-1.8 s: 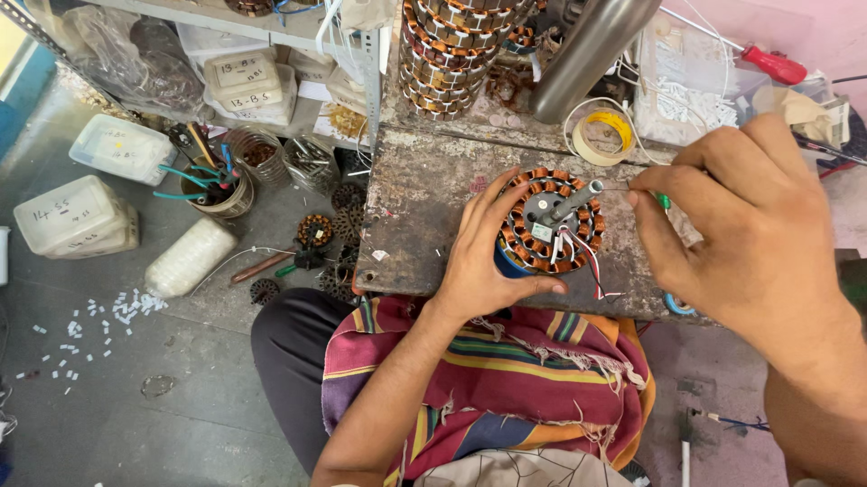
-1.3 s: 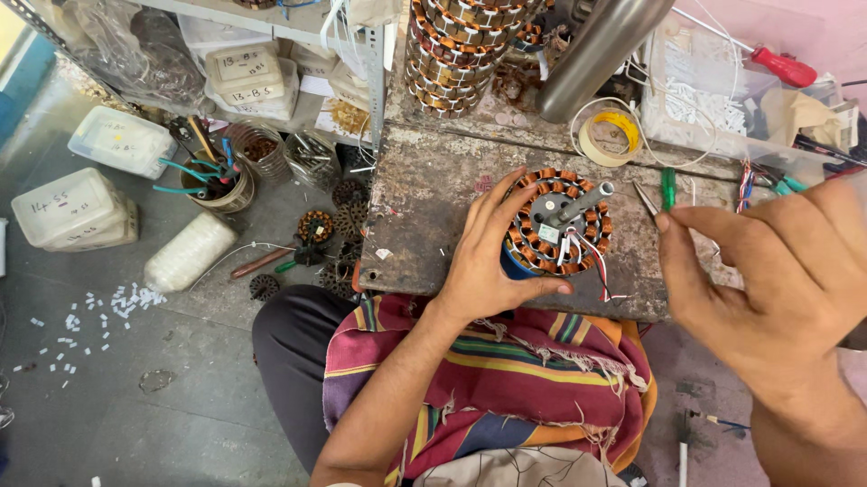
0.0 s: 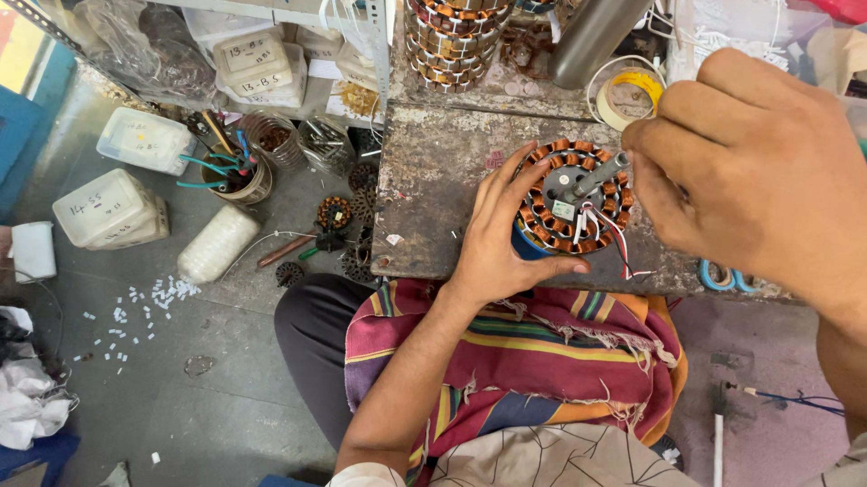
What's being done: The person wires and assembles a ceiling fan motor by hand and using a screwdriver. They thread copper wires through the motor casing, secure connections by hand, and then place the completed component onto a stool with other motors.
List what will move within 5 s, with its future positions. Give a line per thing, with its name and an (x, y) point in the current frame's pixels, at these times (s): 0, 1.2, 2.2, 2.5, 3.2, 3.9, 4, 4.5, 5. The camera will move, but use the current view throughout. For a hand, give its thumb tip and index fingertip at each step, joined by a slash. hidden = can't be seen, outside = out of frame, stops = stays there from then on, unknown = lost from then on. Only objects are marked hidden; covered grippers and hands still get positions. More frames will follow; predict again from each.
copper-wound fan stator with shaft: (574, 196) (575, 200) (595, 195) stops
thin copper wire: (625, 153) (623, 161) (631, 176) (633, 179) (659, 119) (660, 223) (667, 226) (671, 164) (653, 235)
red and white lead wires: (616, 238) (616, 238) (616, 238) (616, 238) (616, 238) (616, 238) (616, 238) (616, 238) (600, 223)
left hand: (586, 273)/(547, 162) (583, 274)/(544, 165) (589, 256)/(547, 161) (661, 185)/(657, 112) (677, 120)/(671, 108) (649, 140)/(646, 137) (644, 146)/(641, 141) (644, 275)/(680, 258) (668, 269)/(640, 254)
right hand: (644, 160)/(638, 145) (650, 184)/(629, 157) (703, 175)/(704, 147) (646, 198)/(648, 176) (614, 215)/(619, 202) (672, 246)/(685, 229) (677, 241)/(682, 229) (694, 141)/(681, 139) (652, 219)/(648, 208)

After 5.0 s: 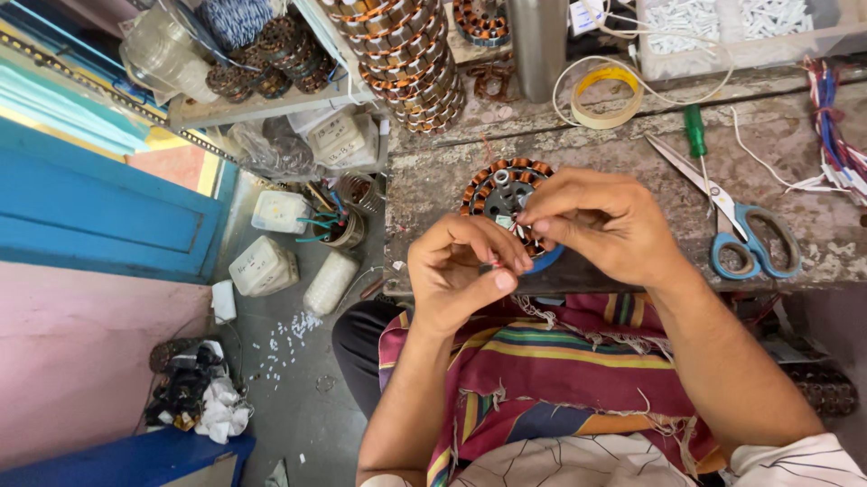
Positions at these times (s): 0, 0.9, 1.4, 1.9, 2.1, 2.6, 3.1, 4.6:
thin copper wire: (522, 243) (519, 258) (526, 261) (539, 259) (540, 259) (538, 257) (542, 262) (537, 270)
red and white lead wires: (522, 234) (523, 243) (524, 240) (529, 232) (522, 226) (526, 219) stops
left hand: (516, 274)/(490, 264) (517, 270)/(509, 261) (522, 270)/(514, 260) (529, 264)/(525, 257) (526, 256)/(529, 257) (530, 263)/(526, 258) stops
right hand: (540, 226)/(531, 218) (531, 253)/(524, 245) (537, 255)/(535, 246) (547, 262)/(552, 253) (555, 262)/(555, 259) (549, 254)/(559, 245) (555, 259)/(553, 253) (550, 276)/(555, 262)

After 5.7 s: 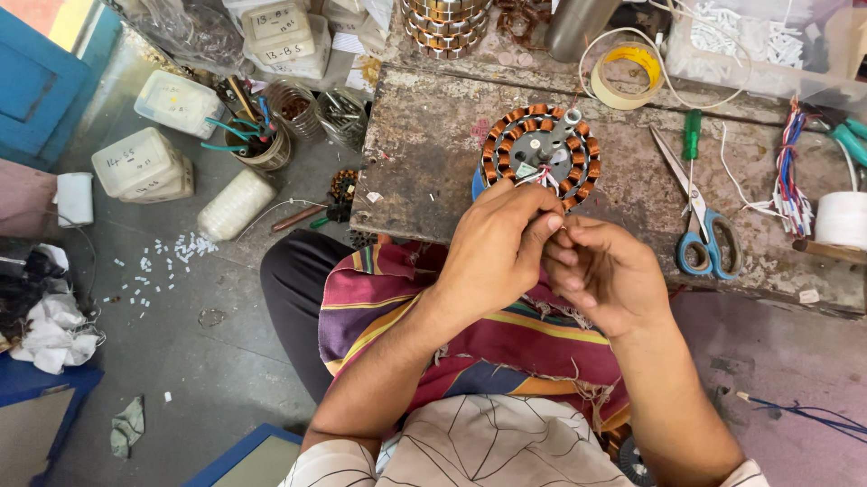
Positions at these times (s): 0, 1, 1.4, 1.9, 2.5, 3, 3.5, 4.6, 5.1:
copper-wound fan stator with shaft: (539, 156) (539, 156) (539, 156) (539, 156) (539, 156) (539, 156) (539, 156) (539, 156) (531, 183)
thin copper wire: (564, 221) (571, 224) (564, 222) (565, 219) (562, 211) (587, 179) (583, 184) (620, 74) (607, 41)
red and white lead wires: (546, 177) (553, 180) (552, 183) (552, 182) (549, 176) (568, 193) (582, 176) (579, 189) (549, 194)
left hand: (554, 219)/(552, 219) (557, 216)/(558, 213) (556, 217)/(557, 211) (559, 219)/(558, 212) (555, 209)/(551, 208) (562, 204)/(558, 197) (591, 205)/(580, 188) outside/(637, 17) outside
right hand: (567, 238)/(567, 242) (586, 230)/(595, 222) (566, 227)/(575, 224) (570, 221)/(572, 221) (575, 218)/(564, 208) (597, 182)/(589, 171) (592, 198)/(578, 194) (592, 184)/(604, 161) (568, 195)/(565, 173)

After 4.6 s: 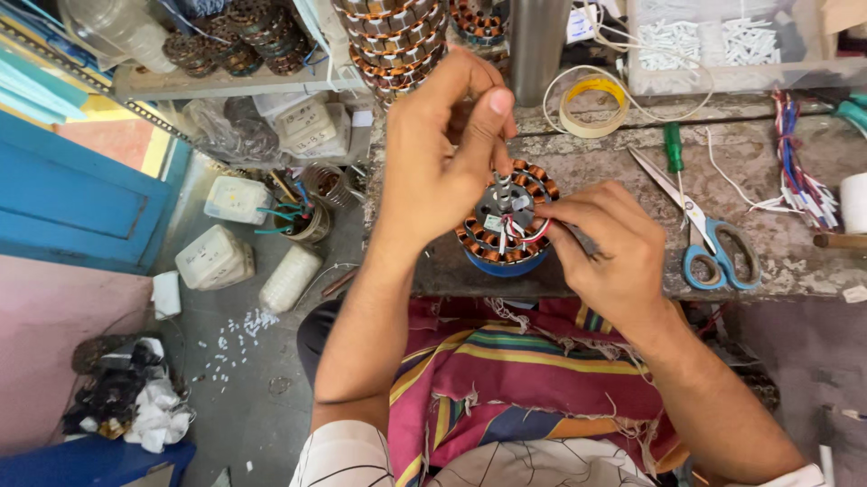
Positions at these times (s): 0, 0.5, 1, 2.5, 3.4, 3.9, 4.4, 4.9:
copper-wound fan stator with shaft: (507, 214) (494, 224) (495, 225) (489, 237) (493, 225) (498, 228) (506, 230) (509, 211)
thin copper wire: (504, 152) (477, 137) (482, 143) hidden hidden (542, 121) (517, 121) (488, 138)
red and white lead wires: (532, 234) (506, 243) (506, 237) (499, 240) (506, 233) (510, 239) (516, 240) (525, 218)
left hand: (507, 83)/(503, 105) (516, 68)/(494, 74) (522, 15)/(514, 33) unknown
right hand: (545, 226)/(544, 206) (528, 239)/(513, 224) (536, 228)/(519, 216) (543, 256)/(514, 219) (540, 254)/(517, 216) (540, 267)/(522, 225) (551, 271)/(532, 225) (511, 285)/(592, 190)

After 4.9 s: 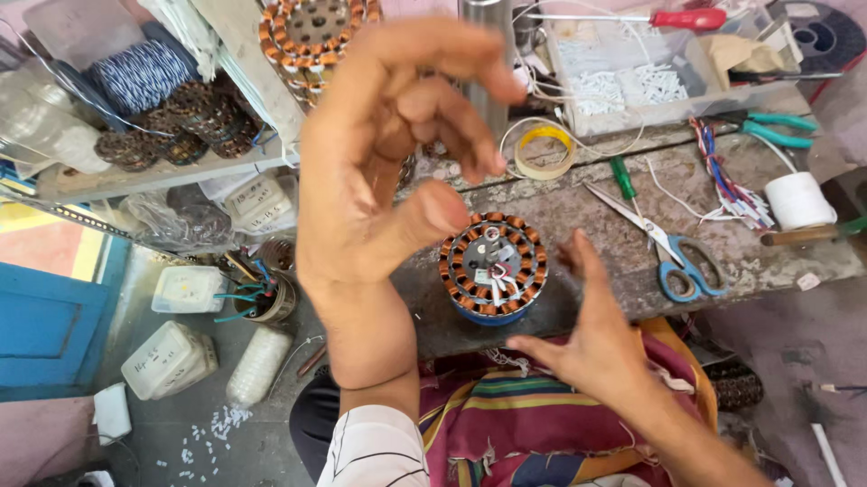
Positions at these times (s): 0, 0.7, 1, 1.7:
copper-wound fan stator with shaft: (493, 262) (499, 258) (507, 262) (511, 257)
thin copper wire: (496, 203) (492, 210) (511, 214) hidden
red and white lead wires: (505, 280) (505, 280) (524, 258) (531, 259)
left hand: (495, 234)/(475, 93) (499, 234)/(479, 221) (509, 222)/(501, 218) (500, 209)/(495, 208)
right hand: (506, 337)/(569, 234) (541, 284)/(519, 205) (520, 275)/(532, 260) (520, 259)/(542, 249)

